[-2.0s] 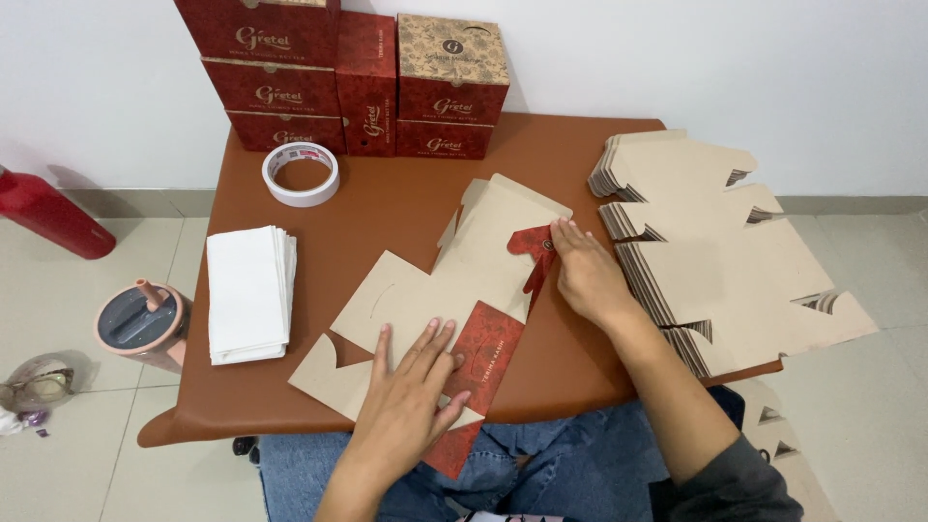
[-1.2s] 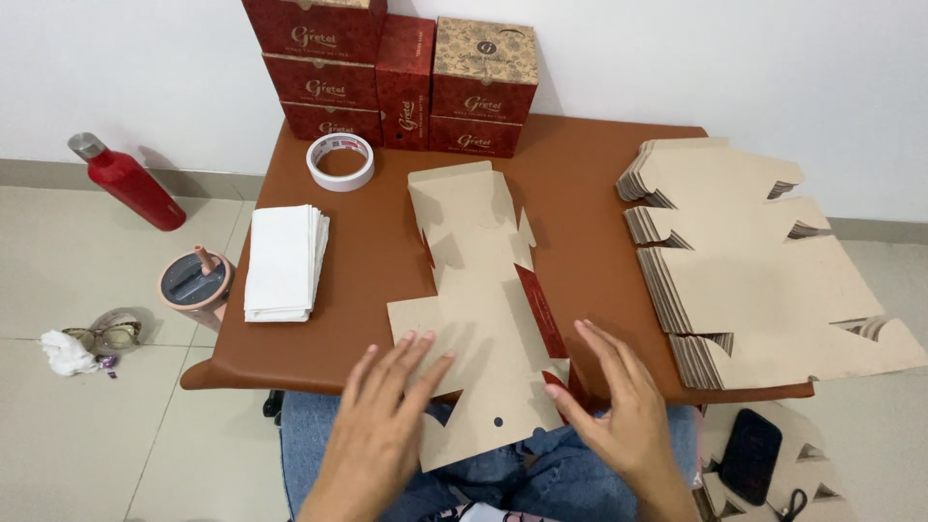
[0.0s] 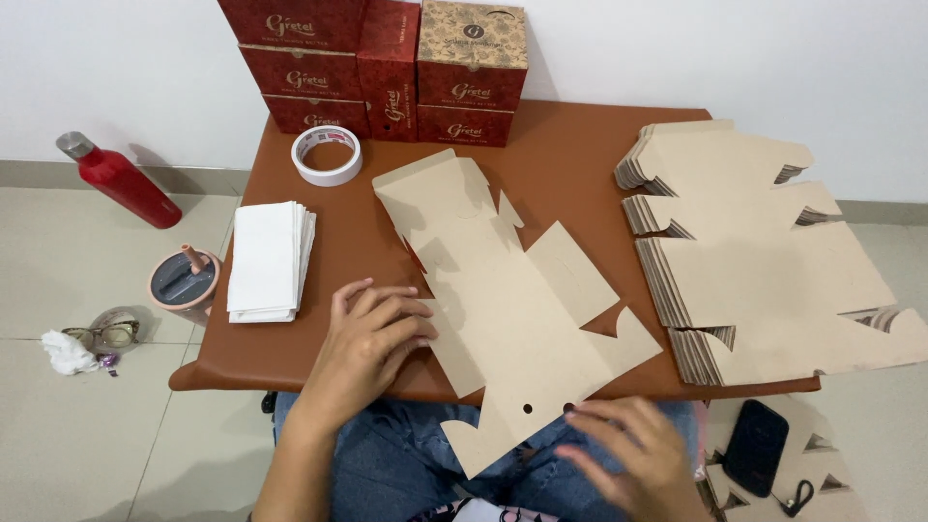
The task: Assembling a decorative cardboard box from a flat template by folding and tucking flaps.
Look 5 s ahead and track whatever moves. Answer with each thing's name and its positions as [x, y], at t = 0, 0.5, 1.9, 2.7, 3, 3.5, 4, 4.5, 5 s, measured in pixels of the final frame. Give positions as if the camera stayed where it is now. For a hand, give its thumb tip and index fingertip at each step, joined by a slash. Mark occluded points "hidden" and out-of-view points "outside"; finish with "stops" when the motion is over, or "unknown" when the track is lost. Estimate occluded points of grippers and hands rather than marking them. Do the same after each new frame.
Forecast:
red and tan cardboard box template: [500, 307] [500, 299] [488, 283] [501, 271] [502, 267] [472, 278] [470, 275] [478, 267] [481, 267]
left hand: [427, 348]/[432, 342] [469, 354]/[469, 347] [487, 340]/[495, 343] [474, 335]/[479, 329] [414, 330]/[440, 301] [443, 407]/[446, 398] [442, 390]/[434, 390] [453, 367]/[462, 344] [448, 357]/[453, 332]
right hand: [563, 454]/[571, 417] [565, 426]/[557, 406] [529, 378]/[534, 377] [621, 357]/[600, 347] [568, 377]/[547, 355] [511, 369]/[504, 355] [484, 348]/[493, 342] [505, 342]/[489, 338] [556, 305]/[567, 272]

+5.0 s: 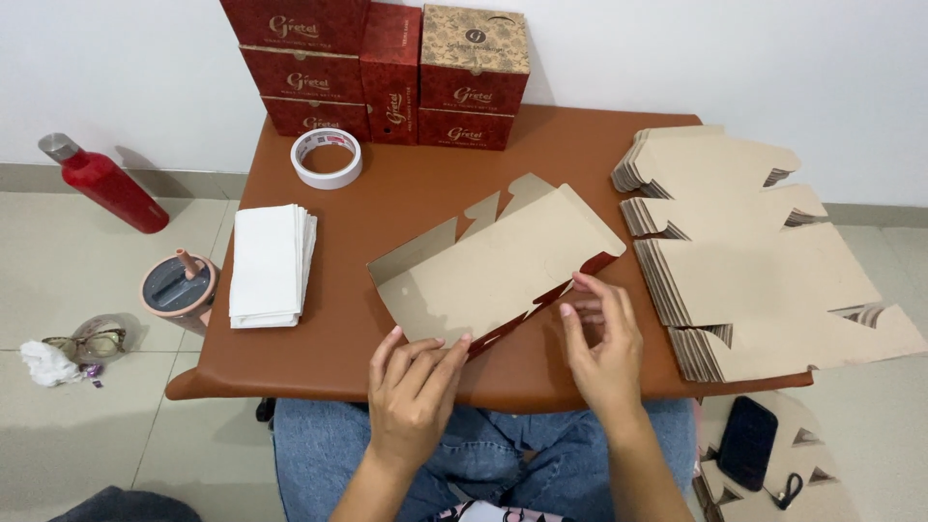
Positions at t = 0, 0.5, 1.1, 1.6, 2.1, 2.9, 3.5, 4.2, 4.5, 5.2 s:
left hand: [458, 360]/[463, 336] [454, 357]/[459, 332] [458, 357]/[465, 334] [491, 380]/[484, 339] [471, 418]/[506, 380] [470, 319]/[466, 317] [497, 346]/[504, 334] [420, 295]/[425, 258] [407, 199]/[420, 210] [433, 155]/[429, 156]
right hand: [564, 308]/[575, 276] [559, 310]/[567, 285] [524, 333]/[521, 321] [514, 352]/[497, 342] [547, 361]/[524, 343] [535, 360]/[528, 349] [527, 365]/[520, 351] [604, 341]/[595, 298] [607, 279]/[567, 258] [557, 160]/[552, 161]

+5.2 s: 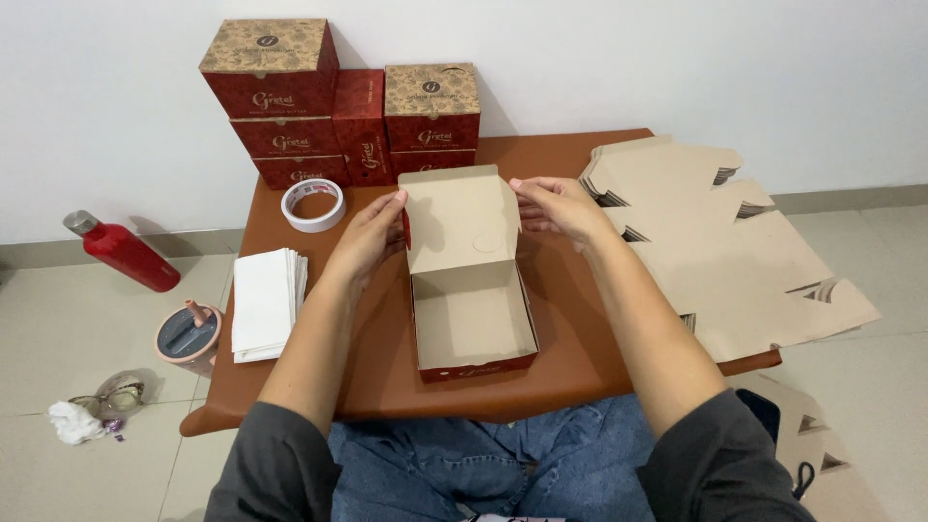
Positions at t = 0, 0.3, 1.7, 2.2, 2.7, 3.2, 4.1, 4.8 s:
red and tan cardboard box template: [467, 283] [467, 293] [479, 328] stops
left hand: [401, 194]/[403, 196] [405, 219]/[405, 199] [411, 366]/[402, 323] [419, 365]/[406, 309] [419, 379]/[410, 320] [441, 376]/[437, 329] [441, 387]/[454, 362] [445, 390]/[458, 367]
right hand: [513, 185]/[512, 187] [522, 213]/[520, 200] [542, 341]/[542, 299] [544, 350]/[538, 301] [538, 365]/[537, 300] [530, 360]/[525, 311] [534, 370]/[517, 339] [537, 377]/[511, 347]

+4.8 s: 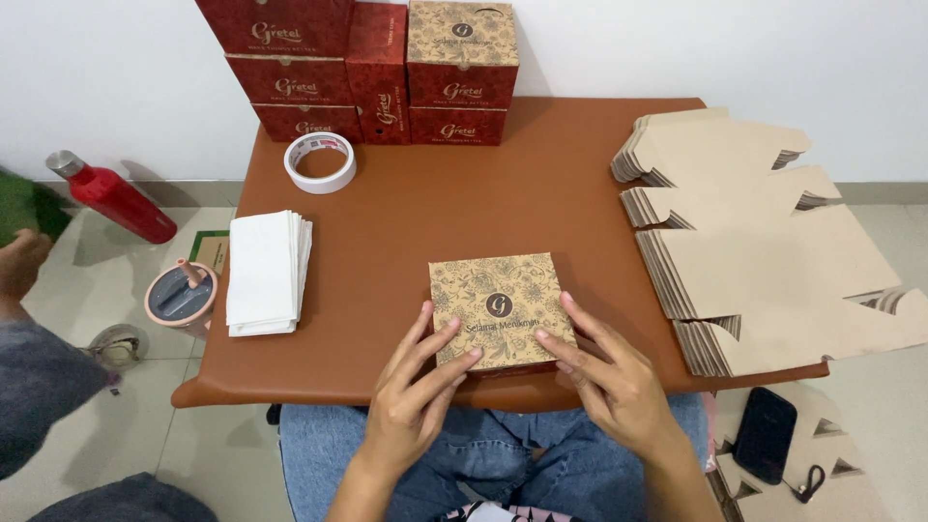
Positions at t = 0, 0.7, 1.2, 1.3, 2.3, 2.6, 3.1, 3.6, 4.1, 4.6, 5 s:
red and tan cardboard box template: [500, 312] [500, 314] [497, 309] [500, 305] [528, 260] [566, 206] [581, 88] [536, 53] [535, 49] [547, 71] [547, 71]
left hand: [463, 377]/[479, 355] [459, 375]/[467, 342] [462, 375]/[461, 340] [471, 374]/[397, 305] [463, 320]/[457, 270] [524, 254]/[494, 219] [527, 160]/[496, 162] [525, 147]/[499, 138] [517, 144]/[500, 130] [526, 176]/[504, 153] [518, 359]/[510, 302]
right hand: [563, 370]/[540, 337] [559, 375]/[538, 339] [552, 376]/[537, 331] [548, 376]/[539, 326] [559, 315]/[566, 258] [582, 252]/[620, 202] [551, 121]/[556, 75] [520, 114]/[566, 37] [521, 107]/[569, 30] [572, 243]/[602, 189] [706, 369]/[716, 324]

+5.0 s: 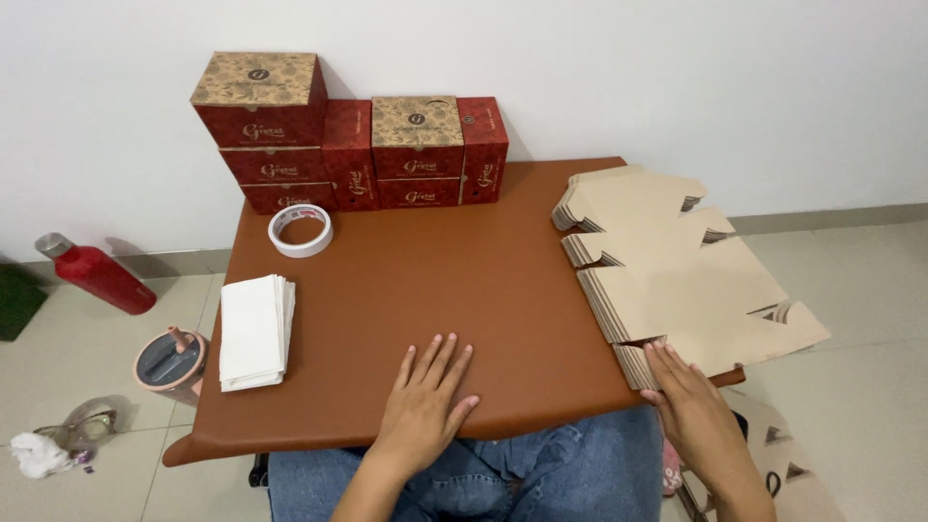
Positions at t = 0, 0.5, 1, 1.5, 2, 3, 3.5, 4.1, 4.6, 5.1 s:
red and tan cardboard box template: [682, 268] [689, 266] [687, 261] [675, 269] [498, 352] [464, 327] [469, 325] [464, 353] [459, 328] [466, 329]
left hand: [476, 398]/[465, 346] [470, 402]/[459, 357] [467, 402]/[457, 362] [460, 401]/[453, 358] [421, 491]/[422, 428] [414, 425]/[422, 380] [432, 439]/[424, 380] [367, 458]/[391, 428] [383, 365]/[365, 353] [391, 368]/[403, 339]
right hand: [645, 391]/[649, 350] [688, 387]/[689, 372] [726, 323]/[720, 326] [692, 346]/[675, 339] [405, 474]/[412, 441] [526, 407]/[512, 377] [426, 464]/[438, 393] [576, 424]/[562, 405] [527, 342]/[548, 291] [427, 406]/[451, 346]

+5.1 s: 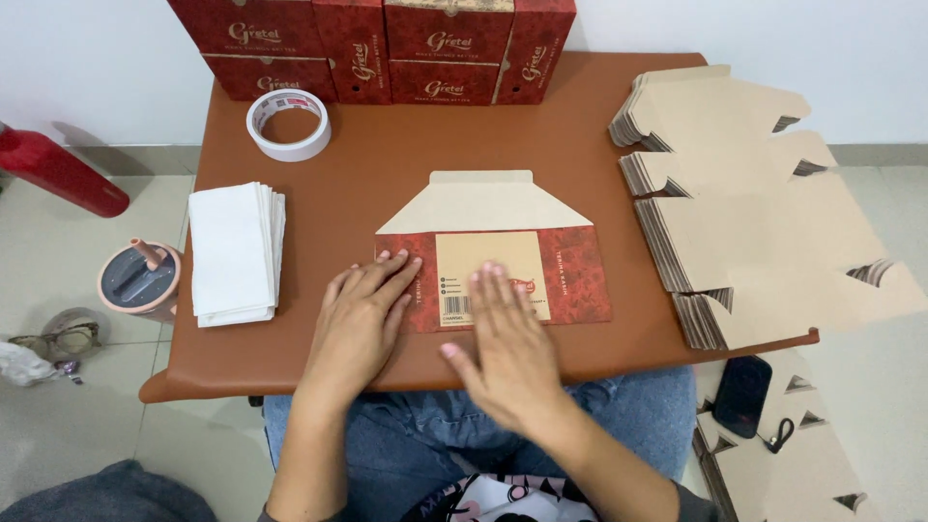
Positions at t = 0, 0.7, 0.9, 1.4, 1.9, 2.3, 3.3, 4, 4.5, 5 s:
red and tan cardboard box template: [490, 261] [484, 256] [485, 254] [491, 304] [493, 275] [492, 278] [489, 277] [484, 280] [485, 282] [496, 275]
left hand: [403, 302]/[418, 269] [415, 274]/[385, 200] [410, 258]/[393, 186] [388, 350]/[419, 326] [415, 277]/[400, 239] [417, 287]/[424, 253] [469, 304]/[492, 261] [489, 303]/[459, 245] [456, 303]/[380, 240] [503, 318]/[465, 254]
right hand: [444, 346]/[473, 280] [564, 268]/[577, 220] [567, 255]/[570, 204] [604, 336]/[553, 305] [565, 267]/[579, 233] [497, 300]/[524, 250] [553, 286]/[579, 232] [501, 285]/[520, 234] [512, 332]/[529, 272] [512, 325]/[533, 265]

